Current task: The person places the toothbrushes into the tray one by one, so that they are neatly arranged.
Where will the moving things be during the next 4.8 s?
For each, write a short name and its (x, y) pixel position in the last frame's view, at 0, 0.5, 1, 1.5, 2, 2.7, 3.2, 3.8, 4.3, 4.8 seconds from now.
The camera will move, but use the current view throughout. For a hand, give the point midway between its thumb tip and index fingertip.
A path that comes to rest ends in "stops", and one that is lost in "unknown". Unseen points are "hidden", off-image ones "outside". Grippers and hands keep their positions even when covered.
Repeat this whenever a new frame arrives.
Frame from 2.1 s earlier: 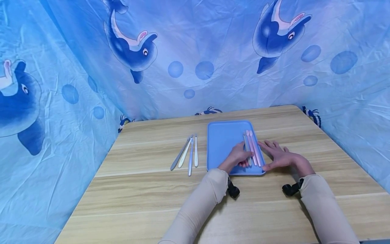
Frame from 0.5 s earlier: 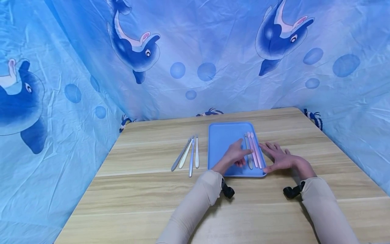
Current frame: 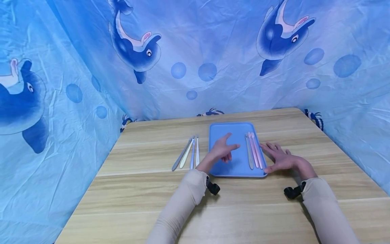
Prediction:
left hand: (233, 139) (222, 134) (216, 131) (209, 130) (203, 131) (191, 130) (184, 132) (177, 139) (176, 146) (177, 152)

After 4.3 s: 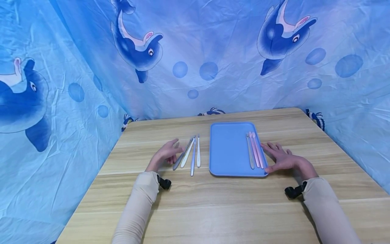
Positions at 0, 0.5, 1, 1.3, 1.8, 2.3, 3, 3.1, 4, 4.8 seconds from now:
gray toothbrush: (182, 155) (182, 154) (182, 153) (181, 152) (180, 152) (180, 153) (179, 149) (178, 148) (181, 140) (188, 141)
left hand: (177, 145) (178, 151) (178, 151) (177, 150) (177, 150) (177, 150) (175, 146) (175, 145) (178, 138) (185, 137)

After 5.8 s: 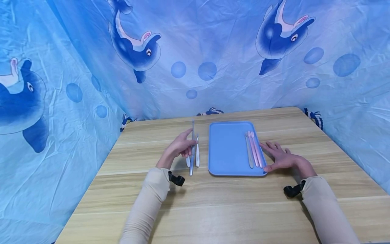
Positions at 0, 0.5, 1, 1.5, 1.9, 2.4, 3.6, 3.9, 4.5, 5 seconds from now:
gray toothbrush: (193, 138) (199, 138) (205, 138) (210, 138) (213, 138) (217, 137) (227, 140) (231, 141) (236, 143) (238, 145)
left hand: (192, 135) (198, 135) (204, 136) (209, 135) (212, 135) (216, 134) (227, 137) (230, 139) (235, 140) (238, 141)

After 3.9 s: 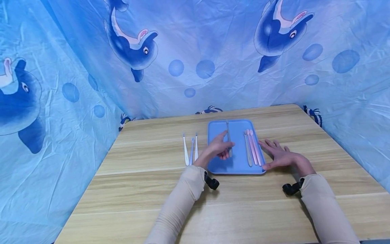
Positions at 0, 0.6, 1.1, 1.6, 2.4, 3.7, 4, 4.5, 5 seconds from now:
gray toothbrush: (229, 140) (234, 141) (237, 143) (239, 144) (243, 147) (244, 149) stops
left hand: (228, 137) (234, 139) (237, 140) (239, 141) (242, 145) (243, 147) (243, 147) (240, 145) (233, 138)

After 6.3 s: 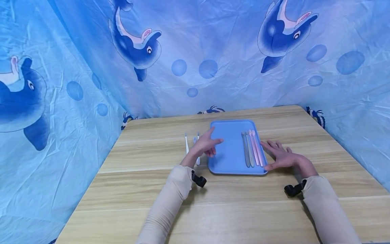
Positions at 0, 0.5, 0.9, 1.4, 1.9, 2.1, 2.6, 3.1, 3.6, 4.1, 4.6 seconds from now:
left hand: (216, 133) (209, 133) (202, 134) (196, 134) (190, 136) (188, 136) (185, 141) (185, 146) (183, 148) stops

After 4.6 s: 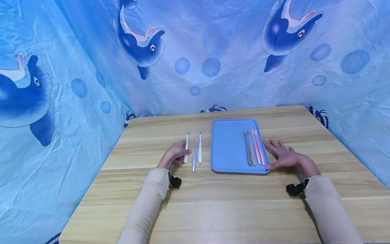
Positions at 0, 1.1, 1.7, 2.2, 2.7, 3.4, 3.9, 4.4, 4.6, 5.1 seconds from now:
white toothbrush: (186, 147) (188, 142) (189, 139) (192, 137) (195, 136) (202, 134) (206, 133) (207, 132) (209, 132) (216, 132)
left hand: (186, 149) (184, 141) (185, 138) (187, 136) (191, 135) (197, 132) (201, 132) (202, 132) (205, 132) (211, 132)

